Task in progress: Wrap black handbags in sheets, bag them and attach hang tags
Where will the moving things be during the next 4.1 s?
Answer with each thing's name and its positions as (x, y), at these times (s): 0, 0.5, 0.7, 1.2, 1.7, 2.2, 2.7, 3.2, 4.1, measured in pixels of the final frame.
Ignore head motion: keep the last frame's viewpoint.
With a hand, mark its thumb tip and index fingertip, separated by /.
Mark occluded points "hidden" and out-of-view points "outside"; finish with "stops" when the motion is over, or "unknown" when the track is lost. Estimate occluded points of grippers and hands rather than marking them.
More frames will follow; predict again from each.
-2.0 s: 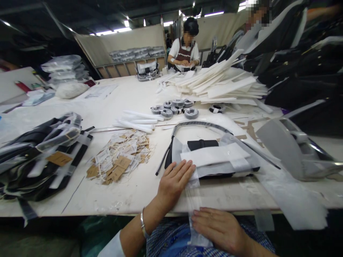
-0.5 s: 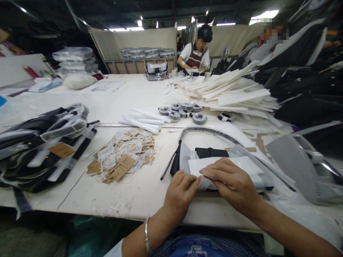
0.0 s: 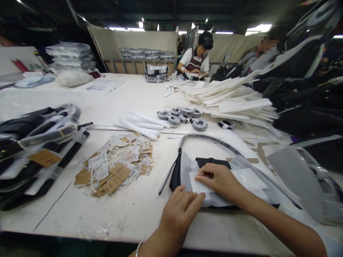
piece of clear tape: hidden hidden hidden hidden hidden outside outside (294, 222) (206, 186)
left hand: (195, 201)/(204, 196) (197, 204)/(202, 197) (194, 212)/(205, 197) (198, 210)/(207, 197) (197, 208)/(206, 197) (198, 208)/(207, 196) (197, 209)/(205, 196) (197, 212)/(206, 198) (197, 216)/(206, 198)
right hand: (197, 177)/(198, 180) (194, 173)/(198, 167) (204, 170)/(202, 166) outside unknown

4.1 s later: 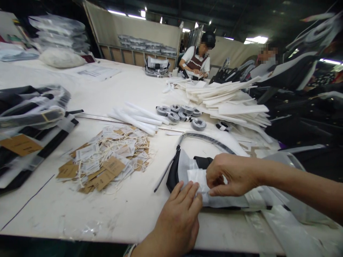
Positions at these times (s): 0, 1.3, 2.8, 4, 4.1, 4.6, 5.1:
black handbag wrapped in white sheet: (217, 182) (219, 182) (237, 189) (298, 181) hidden hidden hidden
translucent white wrapping strip: (198, 183) (197, 185) (197, 184) (185, 171) hidden hidden hidden
piece of clear tape: (206, 186) (191, 173) (191, 164) hidden hidden hidden hidden
right hand: (213, 192)/(218, 194) (191, 176)/(195, 160) (187, 158)/(188, 161) (263, 156)/(264, 137) (248, 160)/(246, 141) (238, 159)/(236, 146) (238, 158)/(234, 146)

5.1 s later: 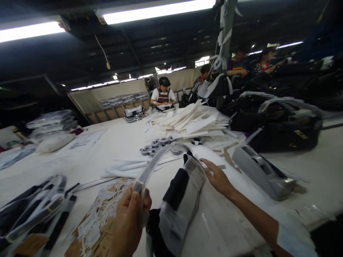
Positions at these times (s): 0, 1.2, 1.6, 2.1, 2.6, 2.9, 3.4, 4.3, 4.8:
black handbag wrapped in white sheet: (180, 203) (182, 228) (182, 228) (182, 228) (182, 228) (182, 228) (182, 228) (185, 224) (182, 227)
coiled wrapped shoulder strap: (176, 149) (174, 148) (159, 149) (162, 150) (167, 158) (172, 174) (178, 184) (180, 175) (178, 177)
brown cardboard strip: hidden (217, 168) (221, 169) (215, 179) (181, 184) (183, 181) (194, 181) (187, 180) (184, 182)
left hand: (136, 189)/(143, 203) (177, 152)/(176, 152) (160, 145)/(160, 150) (163, 151)/(165, 154) (166, 150)/(170, 163) (176, 170)/(180, 169) (177, 183)/(174, 189) (180, 180)/(183, 182) (178, 180)/(181, 182)
right hand: (206, 169)/(200, 160) (216, 168)/(216, 177) (223, 168)/(221, 169) (215, 179)/(205, 177) (183, 186)/(175, 183) (183, 180)/(175, 179) (197, 184)/(188, 182) (185, 187)/(180, 188) (183, 181)/(173, 177)

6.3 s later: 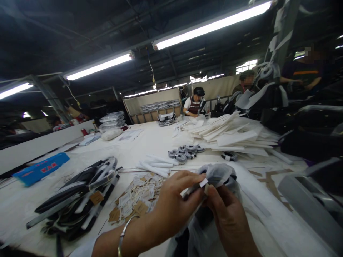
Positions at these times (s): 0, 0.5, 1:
black handbag wrapped in white sheet: (201, 223) (203, 221) (208, 223)
left hand: (204, 191)/(209, 179) (202, 194)/(207, 179) (204, 202)/(203, 179)
right hand: (207, 186)/(202, 179) (207, 184)/(201, 184) (211, 190)/(208, 195)

